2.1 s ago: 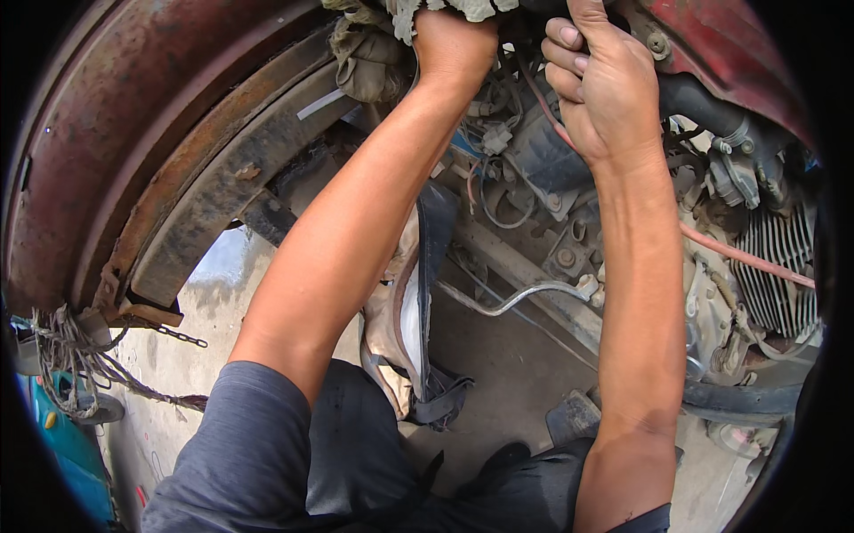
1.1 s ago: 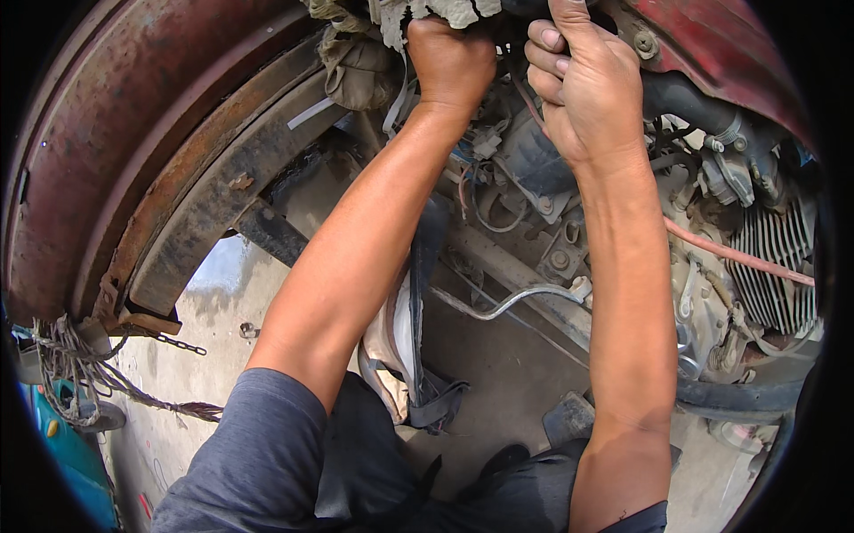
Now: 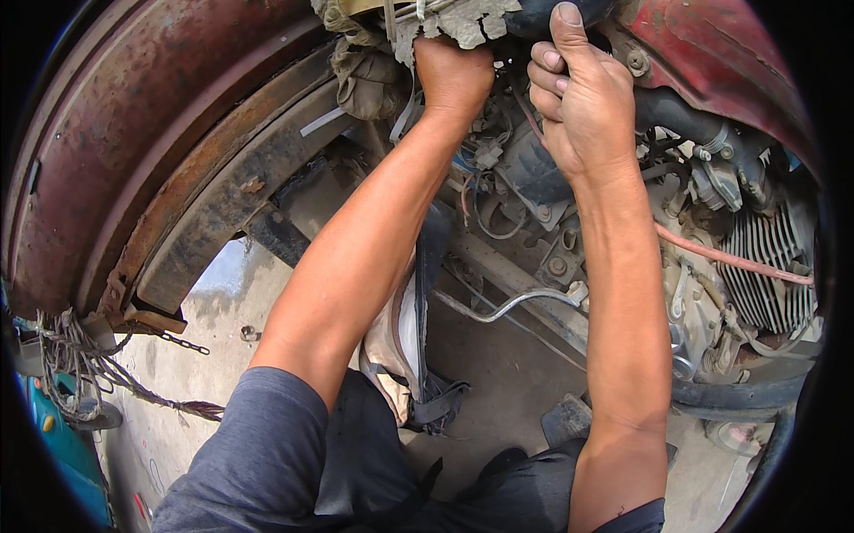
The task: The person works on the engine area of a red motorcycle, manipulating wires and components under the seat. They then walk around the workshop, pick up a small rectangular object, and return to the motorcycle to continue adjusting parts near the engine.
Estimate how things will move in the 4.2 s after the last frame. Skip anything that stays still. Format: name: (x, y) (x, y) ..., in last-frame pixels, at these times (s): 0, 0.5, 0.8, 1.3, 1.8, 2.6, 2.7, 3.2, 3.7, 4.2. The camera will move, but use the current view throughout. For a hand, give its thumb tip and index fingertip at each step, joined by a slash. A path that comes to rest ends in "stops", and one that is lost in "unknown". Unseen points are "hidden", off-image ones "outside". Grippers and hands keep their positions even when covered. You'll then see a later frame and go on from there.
left hand: (484, 26)/(482, 23) (488, 33)/(491, 33) (501, 31)/(496, 27) (492, 21)/(488, 18) (480, 38)/(479, 38) (482, 37)/(483, 28) (484, 37)/(487, 28) (487, 31)/(483, 26) stops
right hand: outside/(550, 19) outside/(545, 15) outside/(543, 16) outside/(549, 20) outside/(549, 20) outside/(547, 19) (559, 3)/(548, 42) (563, 10)/(552, 53) (563, 9)/(548, 50) (560, 11)/(552, 43)

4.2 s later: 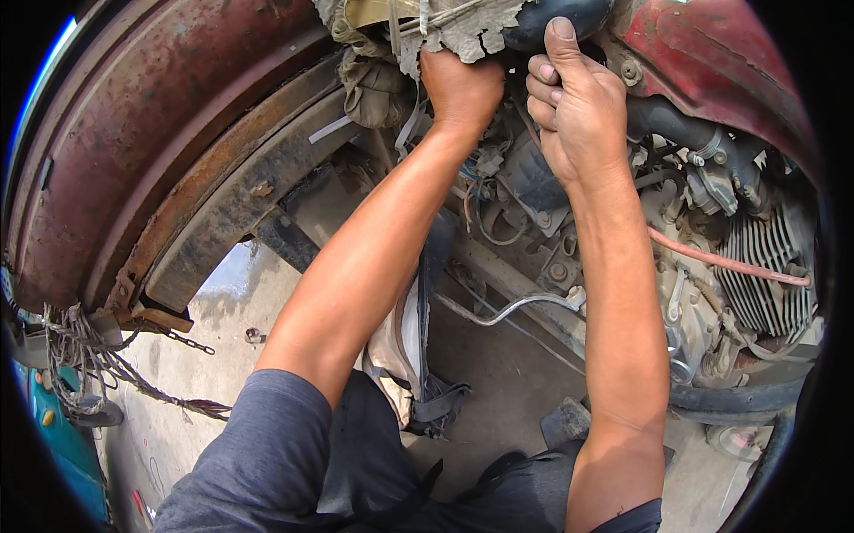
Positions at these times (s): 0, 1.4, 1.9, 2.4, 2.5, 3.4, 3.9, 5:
torn motorcycle seat: (456, 16) (461, 16) (460, 15) (460, 16) (460, 15) (461, 15) (461, 11) (466, 1)
left hand: (490, 38)/(481, 28) (498, 39)/(484, 20) (494, 42)/(485, 21) (501, 45)/(492, 29) (503, 44)/(489, 30) (502, 42)/(489, 27) (500, 45)/(491, 34) (479, 151)/(479, 125)
right hand: (557, 24)/(550, 55) (560, 25)/(552, 56) (558, 25)/(548, 53) (563, 24)/(552, 59) (560, 27)/(552, 55) (558, 27)/(551, 55) (562, 27)/(556, 63) (505, 69)/(457, 121)

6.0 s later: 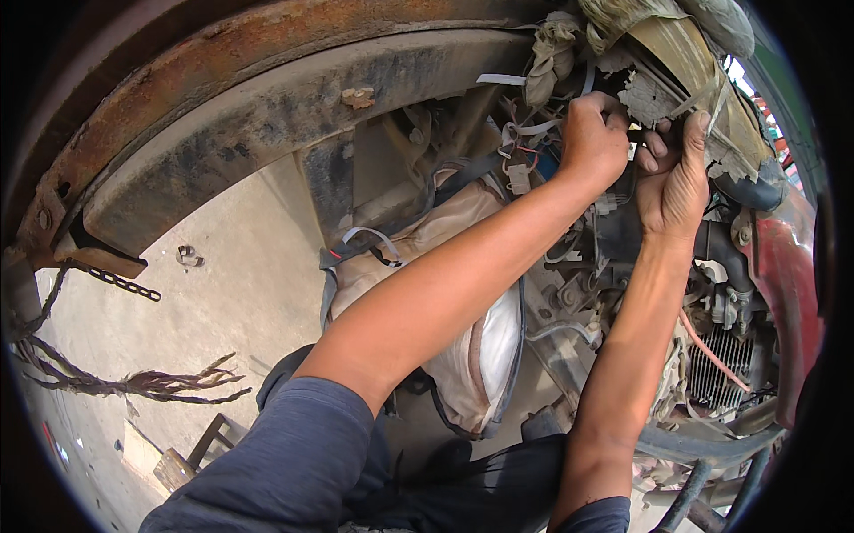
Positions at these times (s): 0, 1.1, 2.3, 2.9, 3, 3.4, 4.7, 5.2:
torn motorcycle seat: (687, 83) (679, 46) (618, 23) (628, 6) (631, 11) (625, 61) (624, 27) outside
left hand: (616, 118)/(620, 120) (608, 66)/(606, 75) (604, 81)/(596, 84) (620, 75)/(604, 12) (623, 74)/(613, 8) (670, 37)/(727, 24) (664, 31)/(709, 14) outside
right hand: (699, 118)/(679, 111) (731, 107)/(708, 106) (615, 114)/(616, 114) (612, 92)/(602, 98) (612, 92)/(600, 98) (607, 79)/(597, 76) (606, 44)/(599, 48) (577, 32)/(567, 34)

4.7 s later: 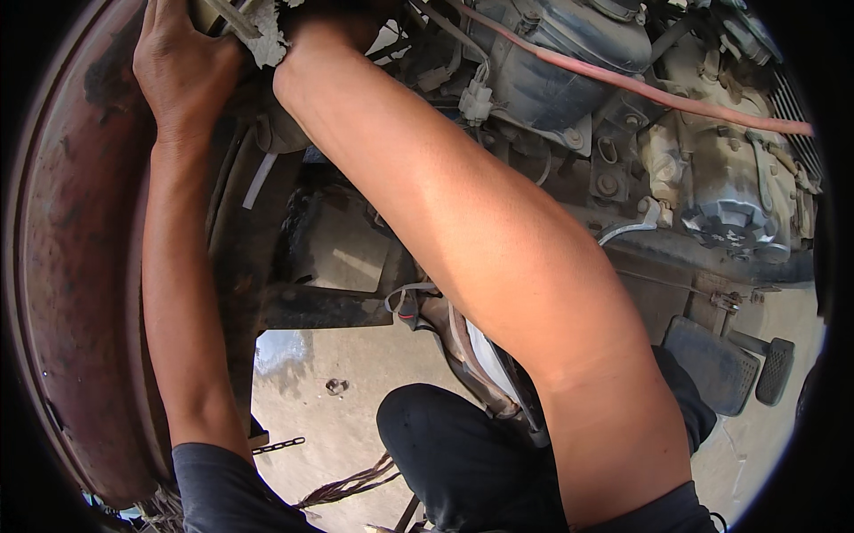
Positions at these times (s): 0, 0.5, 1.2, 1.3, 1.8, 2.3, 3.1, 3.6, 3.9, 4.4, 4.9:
torn motorcycle seat: (240, 16) (226, 12) (221, 12) (221, 12) (230, 15) (189, 79) (213, 49) (232, 28) (238, 19) (233, 9) outside
right hand: outside (309, 11)/(320, 13) (320, 16)/(329, 26) (322, 10)/(332, 18) (324, 15)/(340, 12) (332, 26)/(346, 23) (313, 11)/(336, 3) (311, 13)/(322, 9) (329, 1)/outside (332, 4)/outside outside

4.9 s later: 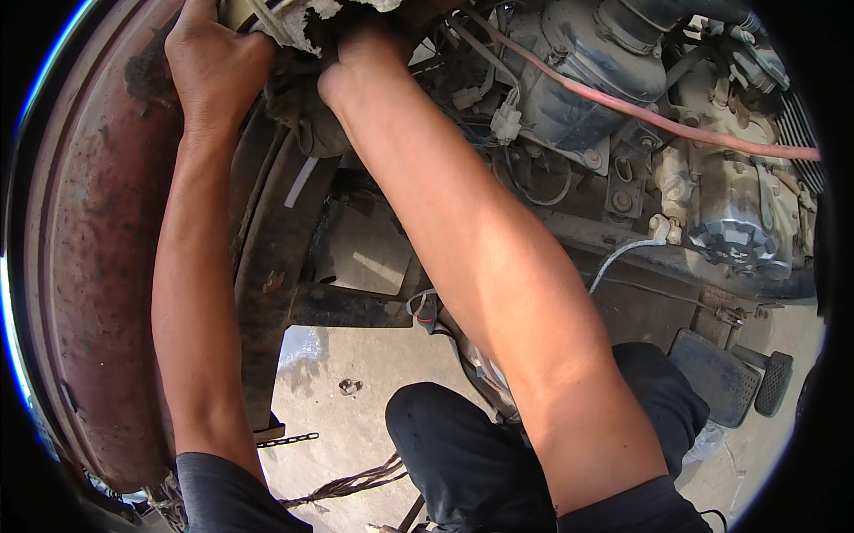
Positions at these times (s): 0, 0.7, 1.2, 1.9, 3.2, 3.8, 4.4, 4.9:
right hand: (351, 14)/(358, 10) (319, 26)/(342, 15) (339, 17)/(340, 14) (323, 17)/(339, 20) (323, 15)/(338, 13) (330, 19)/(334, 19) stops

